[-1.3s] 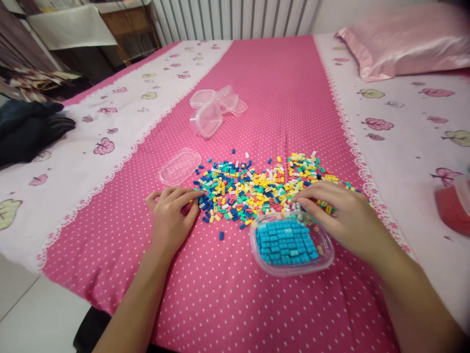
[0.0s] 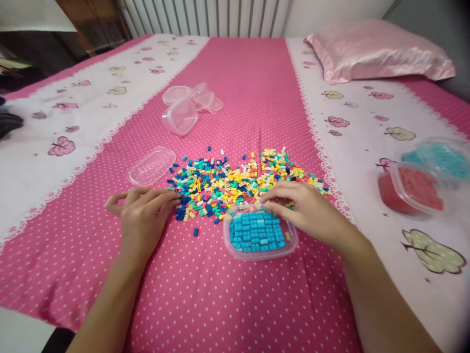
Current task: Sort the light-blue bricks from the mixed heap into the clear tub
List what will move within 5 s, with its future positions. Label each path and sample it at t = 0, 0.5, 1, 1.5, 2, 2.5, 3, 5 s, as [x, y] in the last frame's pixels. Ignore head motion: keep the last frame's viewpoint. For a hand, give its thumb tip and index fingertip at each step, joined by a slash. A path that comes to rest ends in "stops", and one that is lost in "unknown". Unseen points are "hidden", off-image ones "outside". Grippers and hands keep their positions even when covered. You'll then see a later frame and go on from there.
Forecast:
light-blue brick: hidden [287, 211] [274, 204] [272, 199] [270, 204] [272, 211] [270, 207] hidden
left hand: [174, 197]/[177, 197] [287, 211]/[292, 220] [278, 202]/[279, 204] [288, 210]/[275, 196] [273, 210]/[283, 195] [277, 215]/[273, 209] [275, 216]/[275, 207] [268, 201]/[264, 198]
right hand: [265, 203]/[261, 205] [274, 200]/[268, 207] [279, 184]/[269, 193] [270, 215]/[270, 193] [275, 207]/[270, 201] [283, 212]/[277, 210] [286, 212]/[284, 210] unknown

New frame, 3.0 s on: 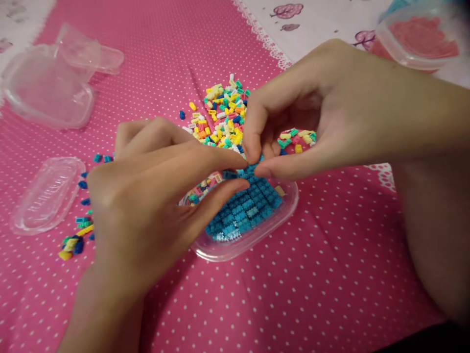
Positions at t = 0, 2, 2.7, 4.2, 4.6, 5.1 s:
light-blue brick: [231, 175] hidden [218, 171] [241, 176] [251, 187] hidden
light-blue brick: hidden hidden [264, 171] [287, 161] [280, 174] [275, 179]
left hand: [245, 184]/[238, 170] [222, 166]/[218, 163] [222, 173]/[226, 167] [231, 175]/[241, 171] [242, 189]/[248, 198] [242, 193]/[252, 194]

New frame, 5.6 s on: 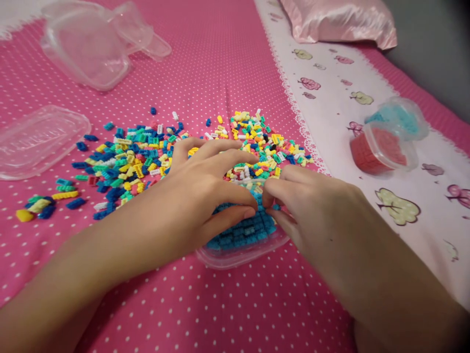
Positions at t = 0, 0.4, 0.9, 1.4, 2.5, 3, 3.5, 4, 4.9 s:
light-blue brick: [277, 207] [277, 207] [261, 200] [241, 190] hidden hidden hidden hidden hidden
left hand: [252, 210]/[255, 214] [252, 209]/[255, 212] [242, 188]/[247, 188] [239, 189]/[236, 190] [210, 164]/[213, 163] [206, 164]/[210, 163] [212, 174]/[217, 175] [226, 192]/[233, 200] [81, 204]/[101, 190]
right hand: [283, 205]/[273, 213] [281, 205]/[274, 214] [248, 189]/[252, 196] [237, 194]/[248, 199] [222, 232]/[212, 241] [216, 234]/[209, 242] [222, 231]/[219, 240] [242, 187]/[242, 196] [246, 187]/[248, 192]

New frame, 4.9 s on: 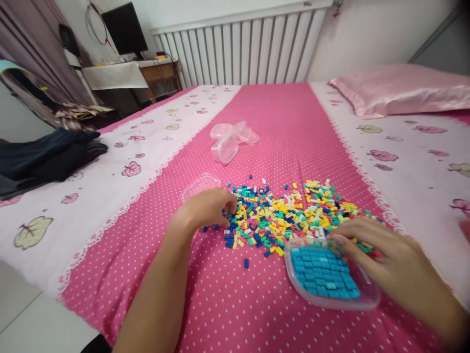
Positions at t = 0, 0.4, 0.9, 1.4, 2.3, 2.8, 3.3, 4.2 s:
left hand: [223, 222]/[230, 216] [228, 212]/[235, 213] [278, 224]/[273, 219] [311, 234]/[309, 228] [331, 257]/[334, 251] [320, 262]/[321, 255] [343, 256]/[347, 254] [321, 241]/[327, 242]
right hand: [334, 238]/[333, 242] [339, 237]/[340, 242] [356, 212]/[349, 221] [391, 220]/[383, 213] [405, 224]/[385, 232] [370, 228]/[370, 214] [357, 246]/[347, 239] [331, 248]/[332, 236]

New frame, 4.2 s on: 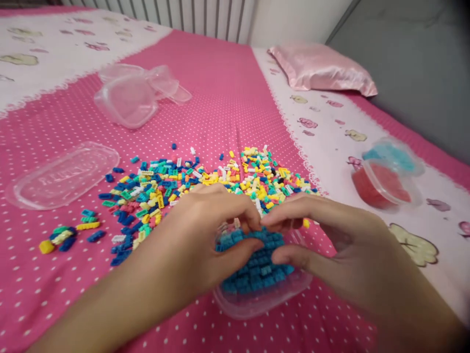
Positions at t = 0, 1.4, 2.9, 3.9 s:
left hand: [252, 235]/[259, 235] [245, 224]/[247, 225] [268, 241]/[263, 224] [254, 218]/[248, 217]
right hand: [264, 242]/[264, 227] [258, 264]/[261, 288] [272, 242]/[265, 249] [265, 252]/[267, 265]

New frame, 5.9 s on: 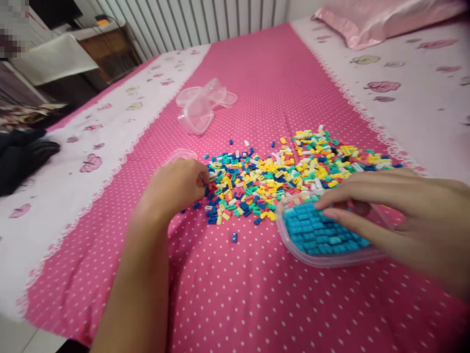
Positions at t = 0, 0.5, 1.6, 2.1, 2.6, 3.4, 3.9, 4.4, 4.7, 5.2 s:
light-blue brick: hidden [246, 171] [337, 213] hidden hidden hidden hidden hidden hidden hidden
left hand: [197, 189]/[209, 188] [261, 183]/[263, 175] [328, 211]/[341, 197] [323, 211]/[323, 219] [321, 214]/[319, 225] [318, 214]/[323, 223] [318, 214]/[321, 221] [216, 160]/[221, 159] [234, 172]/[236, 176] [247, 172]/[247, 174]
right hand: [325, 210]/[321, 208] [341, 190]/[329, 192] [349, 215]/[343, 217] [336, 223]/[338, 224] [338, 222]/[342, 226] [330, 223]/[335, 227] [332, 217]/[337, 227] [332, 189]/[331, 195] [332, 187]/[329, 192] [329, 184]/[327, 193]

